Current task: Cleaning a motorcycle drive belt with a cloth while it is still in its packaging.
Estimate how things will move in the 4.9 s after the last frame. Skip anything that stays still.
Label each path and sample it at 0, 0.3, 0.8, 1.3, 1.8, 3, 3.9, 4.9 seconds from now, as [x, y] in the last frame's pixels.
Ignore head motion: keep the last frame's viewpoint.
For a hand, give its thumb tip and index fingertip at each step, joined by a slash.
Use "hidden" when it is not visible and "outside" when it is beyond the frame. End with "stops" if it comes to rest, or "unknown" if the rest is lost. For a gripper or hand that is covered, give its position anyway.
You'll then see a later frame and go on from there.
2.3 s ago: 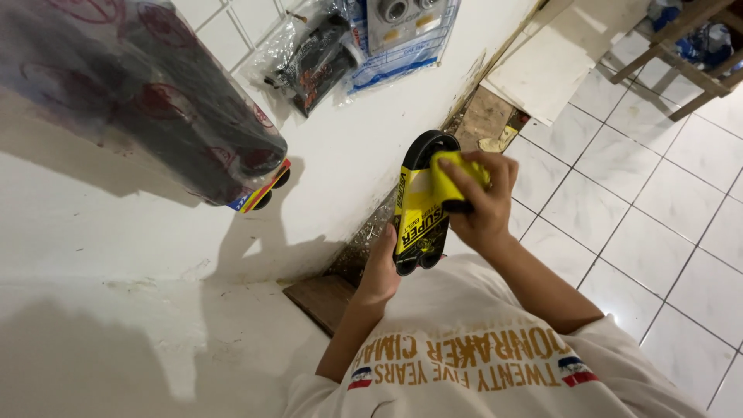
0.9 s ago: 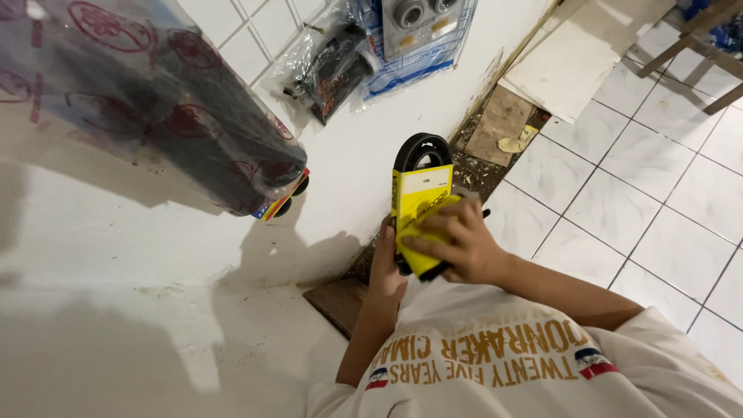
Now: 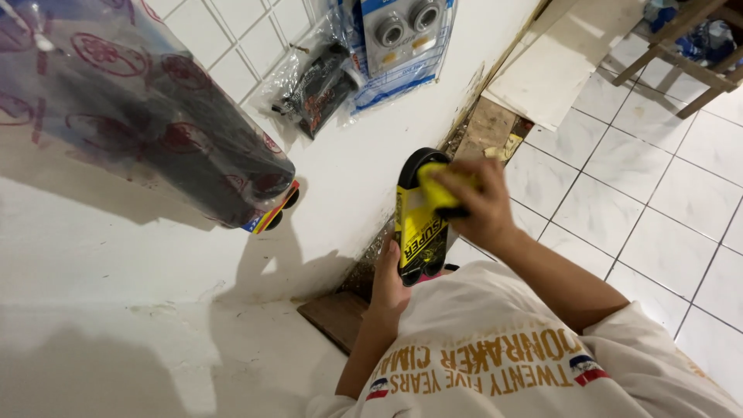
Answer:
black drive belt in yellow sleeve: [423, 217] [426, 212] [429, 212] [423, 210] [419, 208] [409, 204] [429, 203] [425, 207]
yellow cloth with black trim: [445, 189] [432, 207] [451, 178] [450, 172] [457, 182] [443, 187] [487, 201] [486, 183]
left hand: [390, 242]/[411, 222] [392, 235]/[413, 217] [399, 238]/[422, 222] [392, 234]/[421, 219] [384, 228]/[411, 212] [379, 231]/[407, 215] [392, 231]/[428, 223] [391, 236]/[419, 224]
right hand: [438, 202]/[434, 172] [421, 216]/[423, 191] [444, 189]/[446, 159] [451, 184]/[444, 150] [459, 187]/[451, 154] [451, 198]/[442, 161] [486, 204]/[477, 196] [489, 194]/[480, 159]

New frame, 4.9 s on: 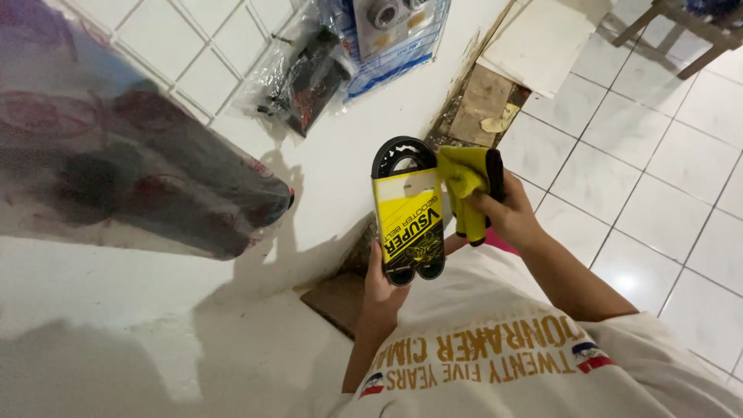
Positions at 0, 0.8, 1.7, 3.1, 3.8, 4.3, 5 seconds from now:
black drive belt in yellow sleeve: [409, 210] [404, 213] [396, 198] [403, 203] [389, 197] [410, 202] [416, 204]
yellow cloth with black trim: [470, 189] [452, 204] [433, 231] [416, 199] [416, 208] [436, 206] [438, 222]
left hand: [374, 241]/[403, 228] [364, 243]/[396, 227] [355, 232]/[388, 220] [365, 234]/[396, 221] [357, 228]/[383, 214] [374, 230]/[401, 221] [381, 228]/[406, 220]
right hand: [474, 201]/[464, 164] [448, 219]/[441, 184] [434, 256]/[422, 217] [406, 233]/[400, 187] [414, 234]/[408, 196] [440, 188]/[456, 156] [436, 204]/[444, 194]

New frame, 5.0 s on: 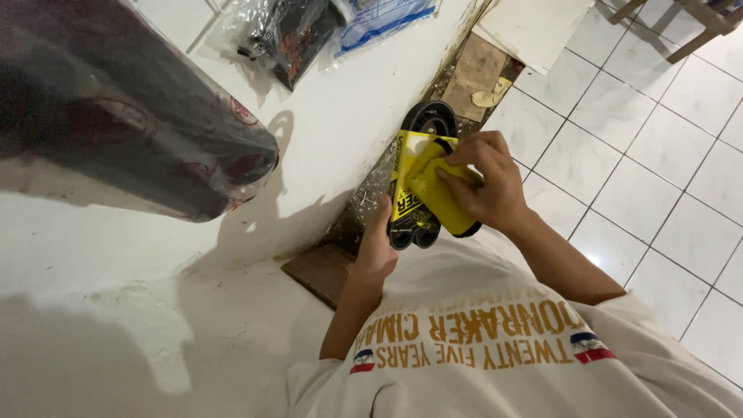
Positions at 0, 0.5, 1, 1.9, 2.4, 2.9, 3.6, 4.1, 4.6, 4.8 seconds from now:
black drive belt in yellow sleeve: [420, 175] [427, 179] [403, 165] [404, 171] [410, 173] [414, 173] stops
yellow cloth with black trim: [443, 192] [447, 202] [416, 199] [405, 212] [403, 229] [404, 202] [427, 138] [430, 133] [428, 154] [424, 170]
left hand: [382, 198]/[409, 191] [389, 198]/[418, 195] [367, 198]/[393, 182] [364, 200]/[387, 183] [369, 201]/[397, 189] [376, 201]/[397, 185] [378, 202]/[398, 185] [377, 203]/[406, 192] [376, 202]/[397, 189] [374, 202]/[403, 194]
right hand: [442, 173]/[451, 162] [435, 172]/[446, 157] [412, 226]/[420, 160] [397, 252]/[394, 208] [413, 249]/[396, 231] [407, 225]/[387, 198] [417, 171]/[419, 128] [422, 165]/[420, 120] [418, 185]/[415, 144] [420, 199]/[407, 163]

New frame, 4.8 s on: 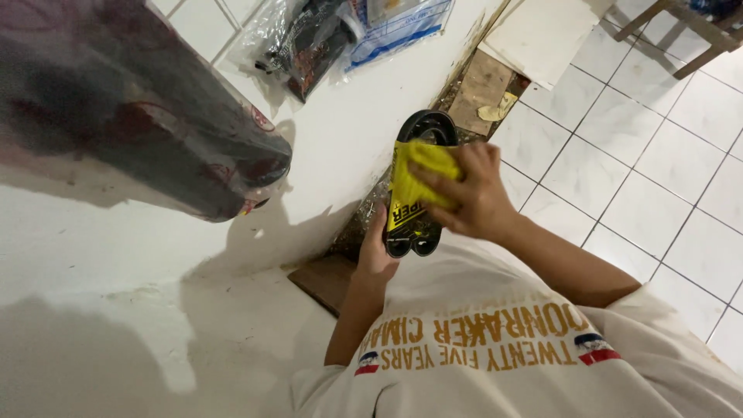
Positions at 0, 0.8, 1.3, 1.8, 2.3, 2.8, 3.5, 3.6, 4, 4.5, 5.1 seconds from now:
black drive belt in yellow sleeve: [419, 183] [408, 175] [398, 173] [385, 169] [375, 168] [376, 167] [394, 170] [386, 170] [389, 170] stops
yellow cloth with black trim: [428, 174] [415, 203] [421, 224] [431, 221] [420, 222] [419, 226] [440, 176] [429, 211] [435, 188] [408, 248] [415, 218]
left hand: [379, 206]/[408, 198] [368, 203]/[397, 189] [364, 203]/[389, 184] [353, 201]/[382, 183] [349, 205]/[376, 182] [350, 201]/[377, 182] [363, 204]/[392, 183] [356, 206]/[385, 183] [357, 206]/[383, 183] [361, 207]/[394, 188] [360, 209]/[392, 191]
right hand: [424, 203]/[412, 167] [419, 226]/[399, 202] [434, 252]/[408, 226] [449, 249]/[419, 224] [434, 245]/[407, 225] [433, 246]/[406, 231] [441, 207]/[428, 174] [438, 239]/[414, 213] [436, 218]/[421, 182] [426, 272]/[401, 257] [423, 243]/[399, 217]

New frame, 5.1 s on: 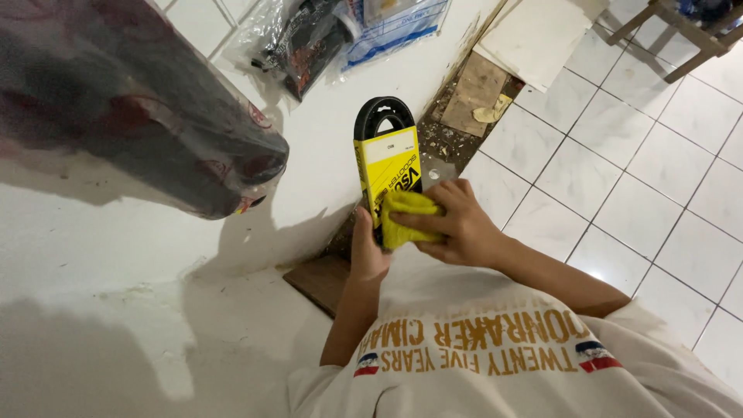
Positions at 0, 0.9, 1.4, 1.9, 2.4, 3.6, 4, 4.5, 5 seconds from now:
black drive belt in yellow sleeve: [390, 173] [390, 175] [390, 175] [391, 176] [397, 181] [413, 188] [403, 187] [410, 187] [415, 185]
yellow cloth with black trim: [411, 218] [404, 237] [410, 228] [432, 200] [444, 196] [445, 134] [456, 156] stops
left hand: [356, 209]/[388, 191] [357, 209]/[395, 197] [357, 214]/[388, 192] [364, 212]/[383, 186] [368, 215]/[383, 187] [405, 221]/[399, 199] [390, 220]/[387, 197] [375, 216]/[389, 195] [381, 214]/[396, 198]
right hand: [419, 244]/[395, 217] [416, 260]/[392, 242] [424, 253]/[397, 230] [438, 227]/[416, 198] [448, 223]/[428, 195] [438, 169]/[433, 129] [453, 184]/[449, 140] [446, 180]/[443, 140] [447, 185]/[442, 145]

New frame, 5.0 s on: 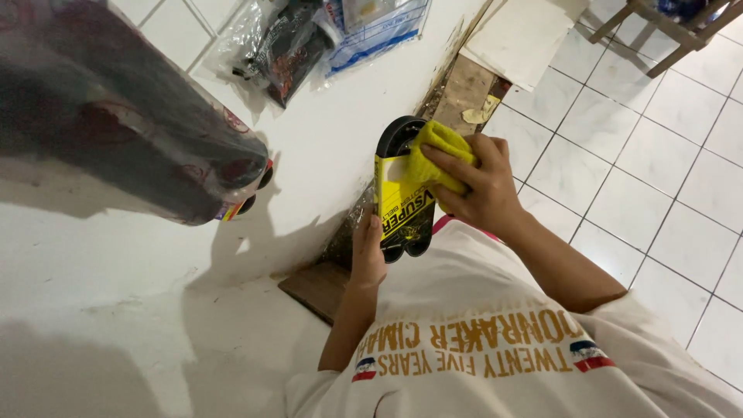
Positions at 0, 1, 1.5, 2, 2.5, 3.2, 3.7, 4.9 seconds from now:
black drive belt in yellow sleeve: [405, 189] [409, 193] [405, 192] [405, 193] [405, 193] [406, 194] [389, 190] [393, 191]
yellow cloth with black trim: [440, 158] [411, 197] [399, 211] [422, 147] [405, 183] [428, 159] [423, 200] [439, 191]
left hand: [373, 219]/[387, 203] [373, 219]/[386, 203] [371, 221]/[384, 202] [369, 217]/[386, 202] [370, 218]/[390, 205] [371, 219]/[389, 208] [352, 217]/[376, 199] [365, 219]/[374, 197]
right hand: [435, 188]/[428, 149] [409, 223]/[386, 201] [404, 243]/[379, 210] [423, 179]/[411, 138] [405, 209]/[388, 179] [424, 194]/[414, 156] [426, 226]/[404, 194] [445, 215]/[422, 182]

